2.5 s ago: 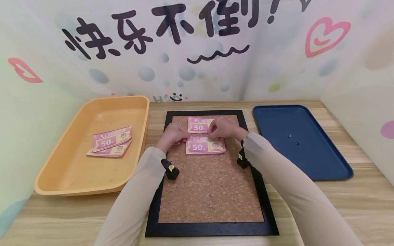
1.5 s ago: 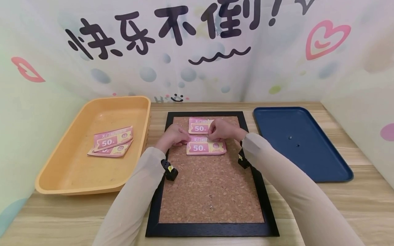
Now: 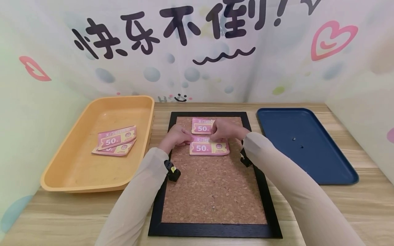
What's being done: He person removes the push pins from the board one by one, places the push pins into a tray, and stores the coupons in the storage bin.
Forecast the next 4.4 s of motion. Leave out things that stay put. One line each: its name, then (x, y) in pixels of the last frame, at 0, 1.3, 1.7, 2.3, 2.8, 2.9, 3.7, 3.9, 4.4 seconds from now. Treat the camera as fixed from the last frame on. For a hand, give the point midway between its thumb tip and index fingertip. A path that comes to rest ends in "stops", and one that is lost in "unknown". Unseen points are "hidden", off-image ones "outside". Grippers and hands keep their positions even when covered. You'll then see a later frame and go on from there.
pink 50-yuan coupon: (209, 146) (209, 146) (204, 143) (158, 124) (114, 122) (115, 124) (117, 133) stops
small metal push pin: (211, 138) (213, 136) (218, 130) (257, 124) (293, 127) (302, 130) (308, 140) (308, 139) (305, 141)
left hand: (193, 139) (192, 138) (187, 134) (141, 116) (93, 117) (93, 119) (99, 132) (102, 133) (102, 134)
right hand: (211, 139) (213, 134) (221, 130) (257, 125) (292, 128) (301, 131) (307, 140) stops

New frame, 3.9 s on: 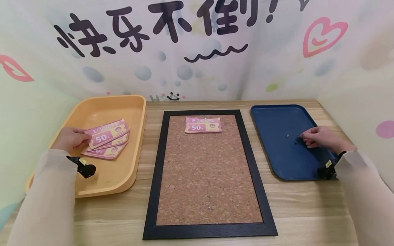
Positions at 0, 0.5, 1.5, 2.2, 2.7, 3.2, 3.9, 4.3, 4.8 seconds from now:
left hand: (91, 135) (91, 136) (112, 117) (172, 119) (183, 123) stops
right hand: (299, 137) (299, 138) (278, 127) (221, 124) (209, 117) (205, 117) (205, 118) stops

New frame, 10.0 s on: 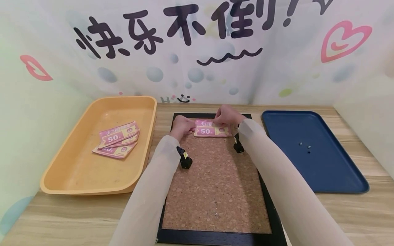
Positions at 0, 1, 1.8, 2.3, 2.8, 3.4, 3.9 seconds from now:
pink 50-yuan coupon: (213, 128) (211, 129) (162, 115) (121, 124) (121, 128) (121, 131) (122, 132)
small metal push pin: (214, 122) (225, 116) (272, 119) (302, 131) (311, 138) stops
left hand: (194, 125) (193, 123) (145, 109) (104, 121) unknown
right hand: (214, 123) (227, 118) (272, 122) (301, 132) (309, 139) stops

